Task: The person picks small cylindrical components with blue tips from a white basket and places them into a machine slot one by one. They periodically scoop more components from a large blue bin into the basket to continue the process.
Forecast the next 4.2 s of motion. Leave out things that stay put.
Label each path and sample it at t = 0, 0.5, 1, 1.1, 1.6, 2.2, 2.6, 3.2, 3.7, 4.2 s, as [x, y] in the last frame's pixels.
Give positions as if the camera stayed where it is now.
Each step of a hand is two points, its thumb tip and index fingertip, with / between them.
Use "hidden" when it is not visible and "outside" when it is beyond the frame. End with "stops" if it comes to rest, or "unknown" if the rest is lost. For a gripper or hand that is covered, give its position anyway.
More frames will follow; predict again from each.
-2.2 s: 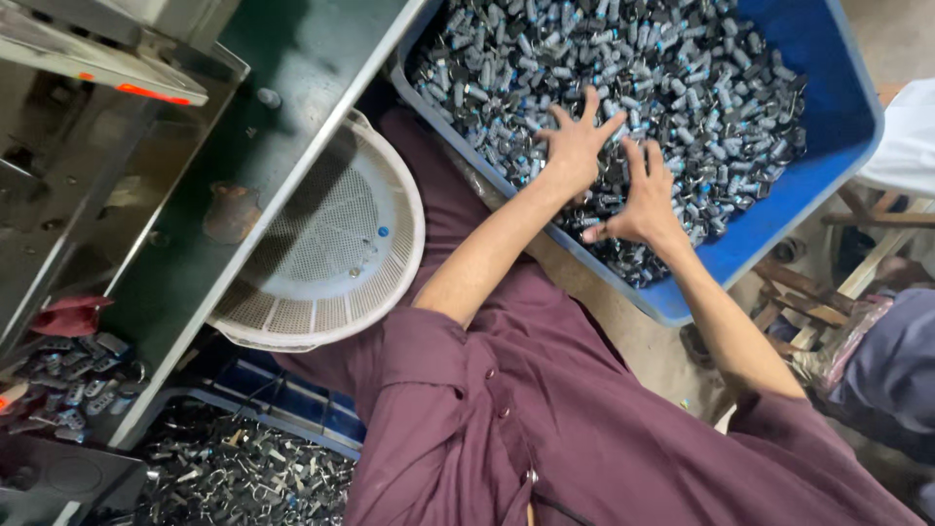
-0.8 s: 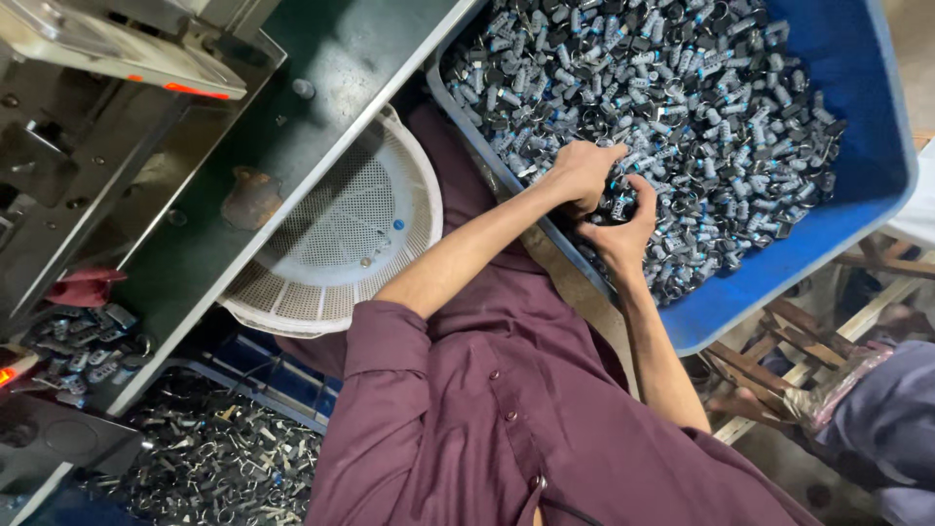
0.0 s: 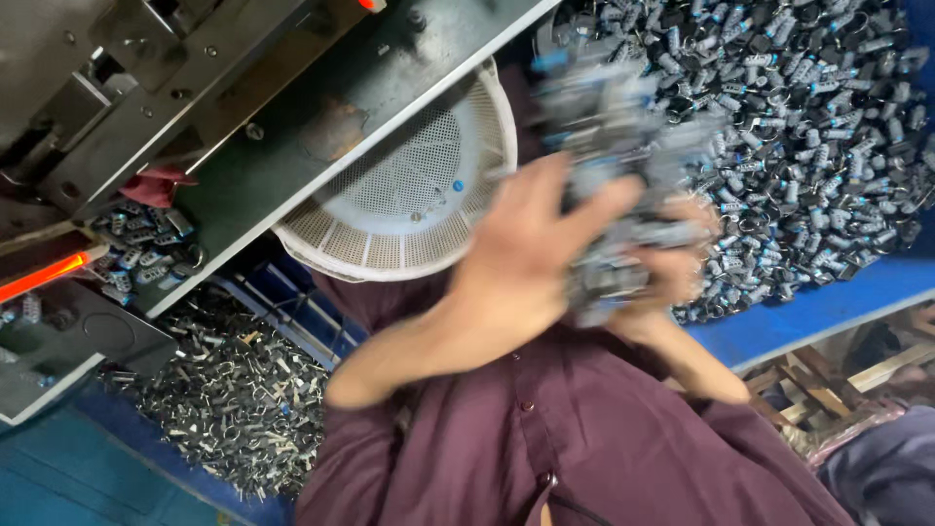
handful of grey blue-tipped components: [621, 183] [385, 200] [394, 172] [394, 172] [394, 172] [394, 172] [394, 172] [394, 172] [394, 172] hidden
handful of grey blue-tipped components: hidden hidden hidden hidden hidden outside outside [757, 23] [748, 77] [494, 194]
left hand: [567, 262]/[614, 192] [400, 239]/[363, 183] [491, 198]/[496, 164] [551, 176]/[569, 141] [750, 42]/outside outside outside [729, 29]/outside [717, 88]/[782, 25] [507, 248]/[513, 200]
right hand: [579, 251]/[624, 242] [445, 244]/[403, 202] outside outside [741, 66]/outside [732, 53]/outside [730, 55]/outside [715, 58]/outside [694, 98]/[771, 49] [507, 226]/[543, 194]

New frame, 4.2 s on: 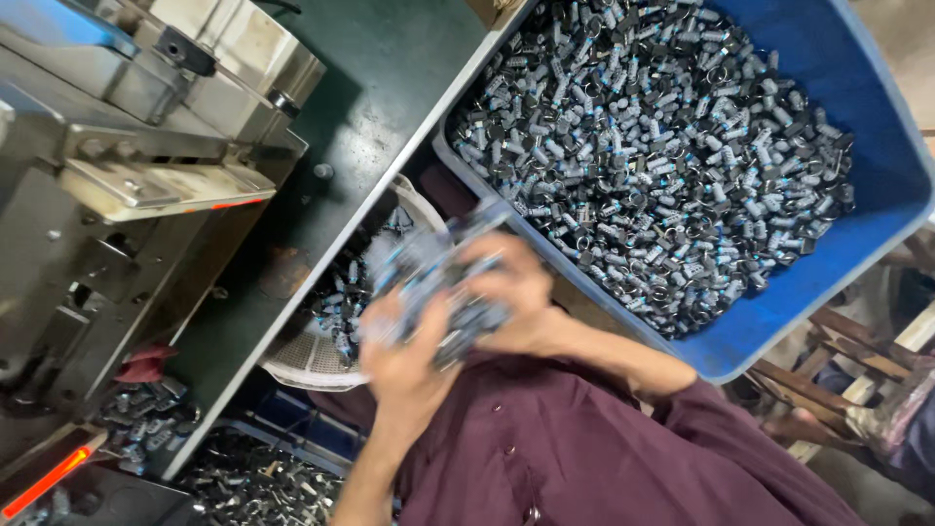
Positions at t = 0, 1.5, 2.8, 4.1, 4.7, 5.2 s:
handful of grey blue-tipped components: hidden [781, 181] [760, 208] [674, 171] [458, 285] [375, 300]
left hand: [460, 333]/[442, 297] [728, 180]/[823, 125] [721, 197]/[779, 150] [620, 215]/[645, 131] [457, 350]/[405, 309] [402, 345]/[317, 351]
right hand: [457, 313]/[471, 281] [738, 226]/[854, 153] [714, 238]/[793, 195] [646, 217]/[704, 163] [476, 313]/[500, 273] [400, 300]/[411, 220]

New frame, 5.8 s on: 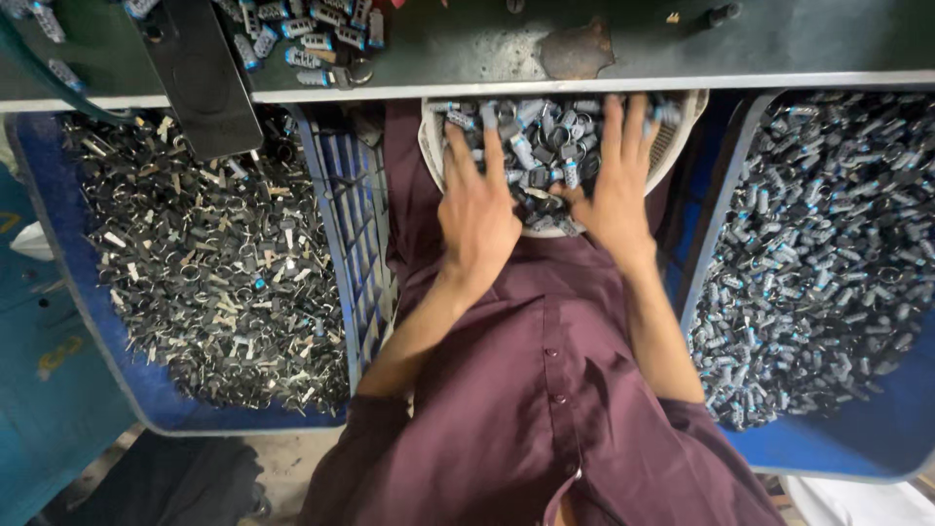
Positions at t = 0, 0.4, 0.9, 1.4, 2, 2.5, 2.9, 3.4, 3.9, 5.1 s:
small grey blue-tipped cylinder: hidden hidden [590, 170] [561, 180] outside hidden hidden hidden hidden hidden
small grey blue-tipped cylinder: hidden hidden hidden hidden hidden hidden hidden [544, 139] [631, 78] hidden
left hand: [503, 203]/[483, 116] [491, 205]/[481, 147] [547, 194]/[543, 173] [521, 214]/[532, 200] [429, 179]/[462, 190] [454, 143]/[466, 160] [499, 136]/[504, 153] [523, 145]/[515, 122] [437, 211]/[451, 174] [488, 159]/[491, 135]
right hand: [557, 193]/[626, 89] [560, 199]/[594, 134] [598, 173]/[595, 160] [570, 184]/[586, 174] outside outside unknown

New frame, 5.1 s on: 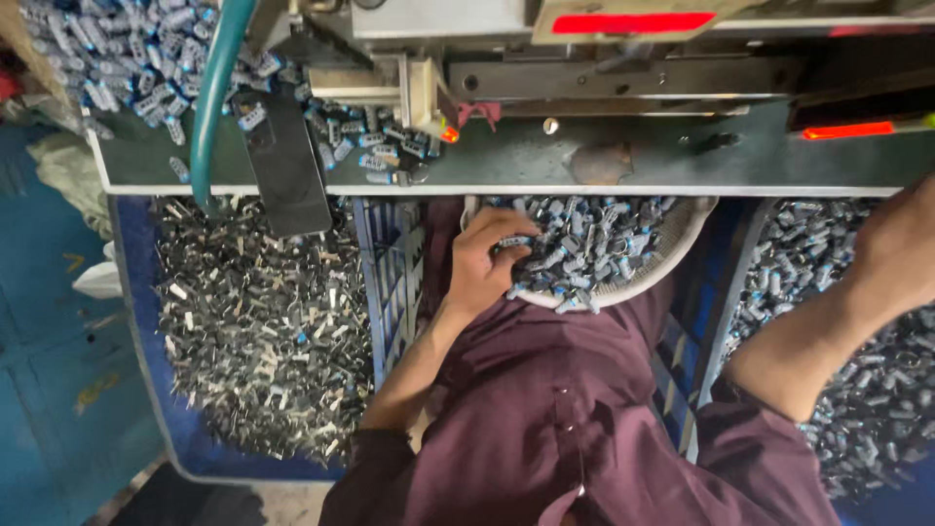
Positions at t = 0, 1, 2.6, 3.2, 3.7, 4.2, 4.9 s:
small grey blue-tipped cylinder: [514, 243] [588, 239] hidden hidden hidden hidden hidden
small grey blue-tipped cylinder: hidden hidden hidden [572, 243] [620, 56] hidden hidden
left hand: [523, 251]/[527, 233] [565, 245]/[561, 233] [508, 229]/[520, 246] [549, 248]/[548, 235] [517, 283]/[522, 275] [527, 238]/[532, 222] [545, 238]/[548, 235]
right hand: [922, 207]/outside [598, 236]/[618, 226] unknown

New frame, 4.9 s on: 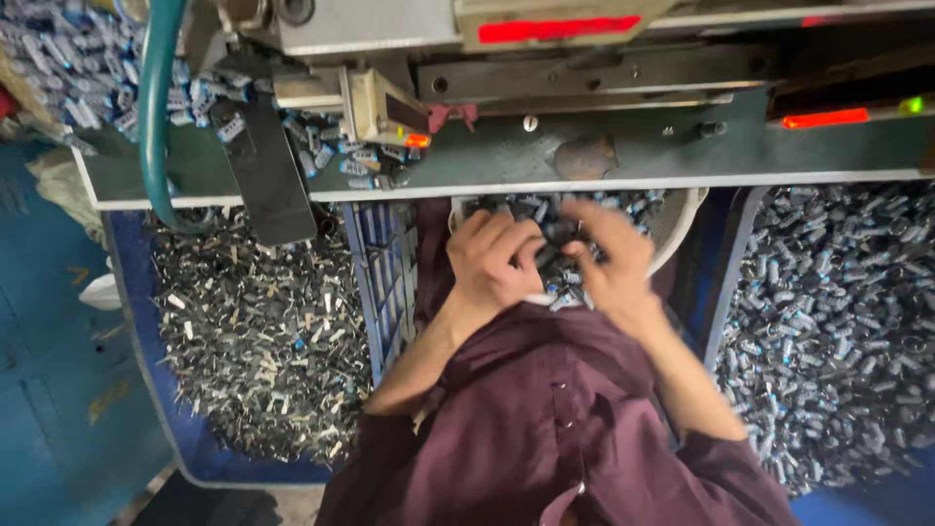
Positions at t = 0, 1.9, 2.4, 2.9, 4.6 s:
left hand: [529, 238]/[531, 236] [494, 246]/[492, 241] [521, 261]/[511, 234] [510, 267]/[520, 255] [498, 239]/[507, 228]
right hand: [589, 248]/[596, 217] [927, 164]/outside [552, 245]/[549, 232] [539, 247]/[569, 237] unknown

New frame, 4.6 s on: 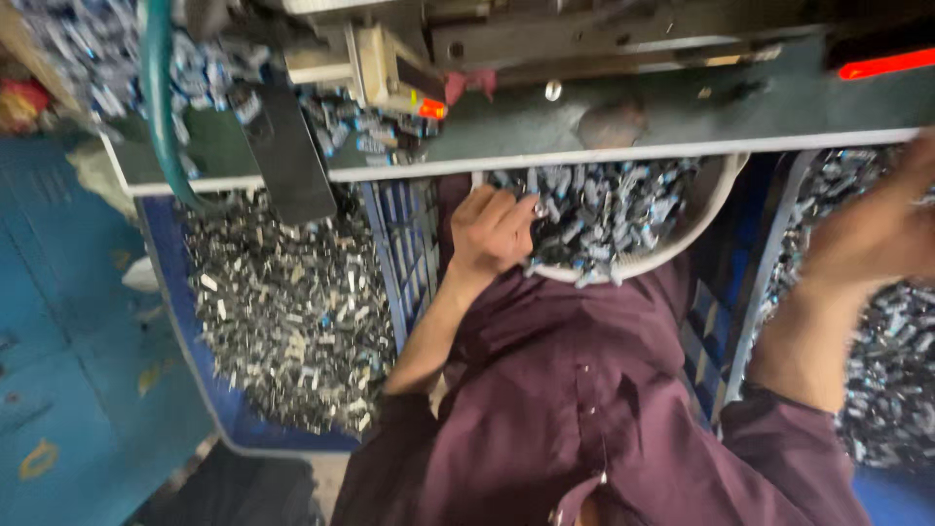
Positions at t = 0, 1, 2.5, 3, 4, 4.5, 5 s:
small grey blue-tipped cylinder: hidden hidden hidden hidden [584, 211] [603, 219] [700, 54]
left hand: [523, 210]/[532, 197] [538, 217]/[528, 213] [538, 213]/[543, 205] [569, 229]/[568, 208] [586, 218]/[582, 204] [588, 226]/[586, 209] [573, 205]/[564, 195]

